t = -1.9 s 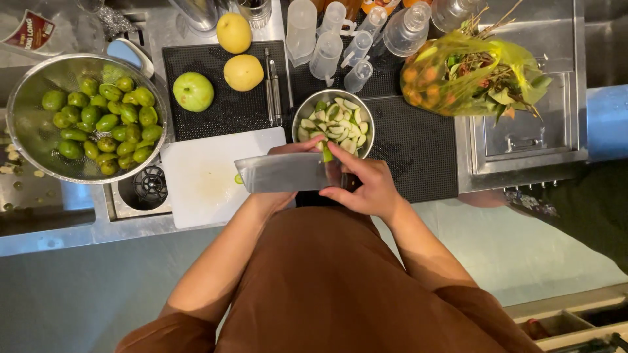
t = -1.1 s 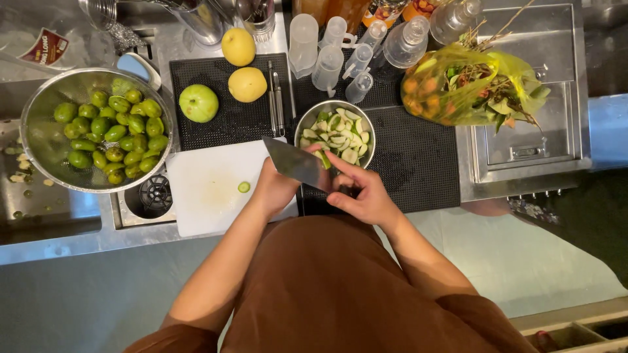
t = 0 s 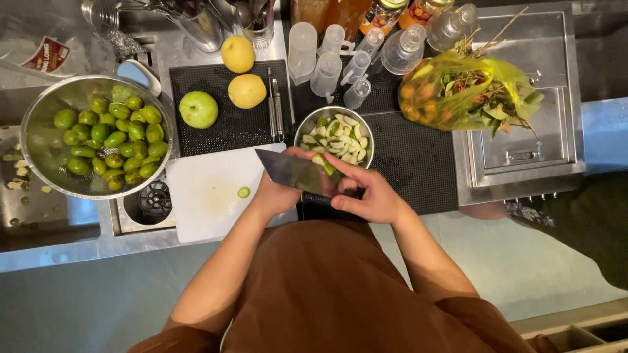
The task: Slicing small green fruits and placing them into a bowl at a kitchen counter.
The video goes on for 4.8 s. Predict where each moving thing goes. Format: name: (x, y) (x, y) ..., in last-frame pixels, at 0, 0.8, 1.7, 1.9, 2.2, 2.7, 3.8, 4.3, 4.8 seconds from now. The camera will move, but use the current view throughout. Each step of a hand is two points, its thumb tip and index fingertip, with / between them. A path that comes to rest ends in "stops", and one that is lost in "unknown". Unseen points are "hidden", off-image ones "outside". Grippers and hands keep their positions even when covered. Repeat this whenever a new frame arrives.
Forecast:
steel cleaver with wooden handle: (298, 174) (298, 168) (304, 157) (305, 157) (313, 149) (326, 148) (313, 182) (298, 162) (309, 164)
small green fruit, partly sliced: (323, 163) (327, 158) (329, 156) (330, 156) (330, 155) (329, 157) (321, 175) (322, 166) (322, 156)
left hand: (315, 175)/(312, 159) (318, 171)/(314, 161) (307, 164)/(305, 155) (309, 166)/(312, 154) (316, 168)/(316, 161) (325, 172)/(326, 159) (310, 183)/(316, 167) (316, 164)/(313, 149) (315, 168)/(316, 147)
right hand: (334, 203)/(327, 155) (323, 199)/(332, 147) (331, 197)/(328, 146) (331, 197)/(331, 146) (334, 195)/(334, 148) (339, 187)/(337, 143) (349, 211)/(327, 166) (327, 198)/(329, 147) (336, 202)/(333, 154)

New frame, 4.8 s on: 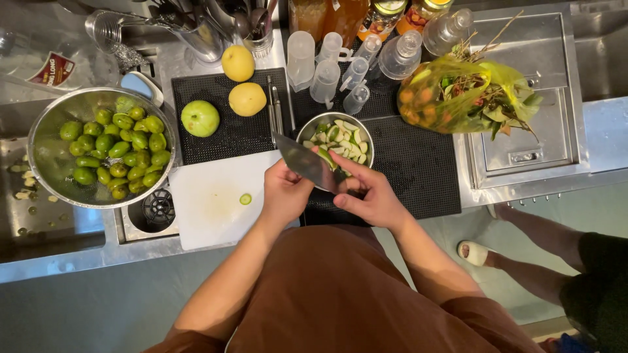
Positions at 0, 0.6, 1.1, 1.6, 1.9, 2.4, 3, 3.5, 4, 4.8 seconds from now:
steel cleaver with wooden handle: (310, 166) (305, 172) (309, 173) (336, 138) (338, 145) (321, 137) (235, 153) (255, 165) (254, 165) (225, 196)
small green fruit, partly sliced: (323, 158) (330, 160) (328, 169) (242, 177) (213, 192) (163, 218) hidden hidden hidden hidden
small oval green fruit: hidden hidden hidden hidden hidden hidden hidden hidden (85, 117) (211, 188)
left hand: (316, 170)/(316, 149) (316, 171)/(320, 154) (310, 177)/(318, 162) (251, 182)/(248, 170) (252, 202)/(250, 193) (170, 220)/(163, 213) (95, 146)/(89, 131) (109, 124)/(111, 120) (92, 139)/(83, 114) (203, 191)/(208, 181)
right hand: (336, 202)/(333, 156) (335, 199)/(336, 151) (342, 198)/(332, 160) (353, 167)/(347, 142) (345, 168)/(347, 160) (325, 164)/(331, 168) (229, 176)/(238, 181) (244, 193)/(254, 192) (246, 189)/(251, 197) (229, 227)/(235, 215)

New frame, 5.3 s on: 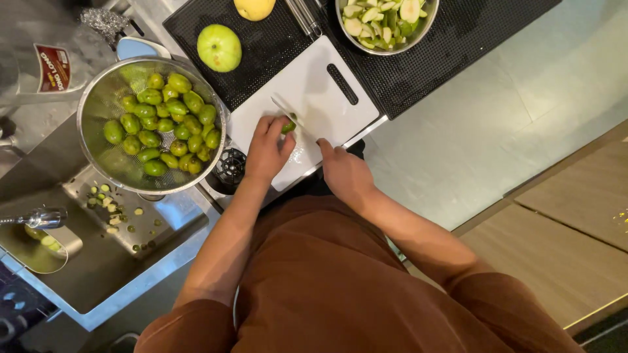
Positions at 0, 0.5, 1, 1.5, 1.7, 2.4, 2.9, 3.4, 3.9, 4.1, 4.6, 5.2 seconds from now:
steel cleaver with wooden handle: (299, 124) (285, 109) (289, 107) (287, 137) (288, 136) (300, 139) (316, 133) (292, 132) (290, 131) (282, 121) (297, 133) (335, 169)
small oval green fruit: (287, 125) (287, 124) (273, 138) (278, 131) (278, 131) (284, 132) (283, 121) (281, 125) (286, 130) (292, 131) (303, 104) (321, 63)
left hand: (290, 134)/(287, 121) (290, 134)/(285, 119) (279, 147)/(272, 129) (279, 141)/(276, 133) (278, 139)/(275, 135) (280, 143)/(282, 128) (289, 130)/(279, 117) (281, 131)/(279, 123) (285, 138)/(282, 134) (290, 137)/(289, 132) (295, 137)/(308, 126) (327, 77)/(322, 49)
right hand: (331, 159)/(323, 141) (314, 139)/(312, 130) (311, 133)/(316, 128) (320, 159)/(320, 152) (322, 161)/(319, 153) (329, 156)/(325, 147) (336, 161)/(341, 158) (318, 165)/(319, 159) (306, 164)/(307, 158) (303, 160)/(305, 149) (310, 156)/(311, 141) (358, 199)/(361, 194)

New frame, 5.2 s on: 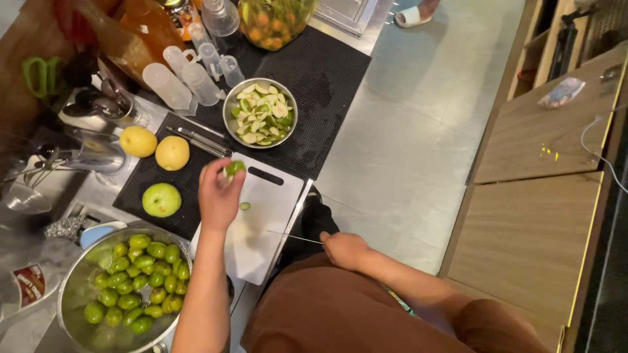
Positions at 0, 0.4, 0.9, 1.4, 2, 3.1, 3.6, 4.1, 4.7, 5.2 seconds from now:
steel cleaver with wooden handle: (297, 237) (295, 228) (260, 222) (262, 214) (254, 230) (253, 207) (254, 213) (245, 215) (241, 227) (254, 220)
small oval green fruit: hidden hidden hidden (179, 253) (241, 235) (247, 231) (241, 227) (234, 223) (236, 229) (240, 223)
left hand: (244, 176)/(229, 161) (170, 209)/(149, 200) (162, 277)/(157, 256) (193, 258)/(175, 254) (248, 238)/(238, 233) (250, 239)/(243, 224) (249, 229)/(235, 226) (239, 231)/(232, 227) (238, 234)/(231, 230) (244, 227)/(243, 215)
right hand: (329, 249)/(330, 244) (321, 237)/(323, 232) (292, 228)/(299, 223) (292, 222)/(296, 218) (286, 237)/(287, 232) (276, 219)/(274, 211) (282, 226)/(283, 221) (274, 228)/(275, 222) (269, 238)/(267, 231) (268, 230)/(266, 223)

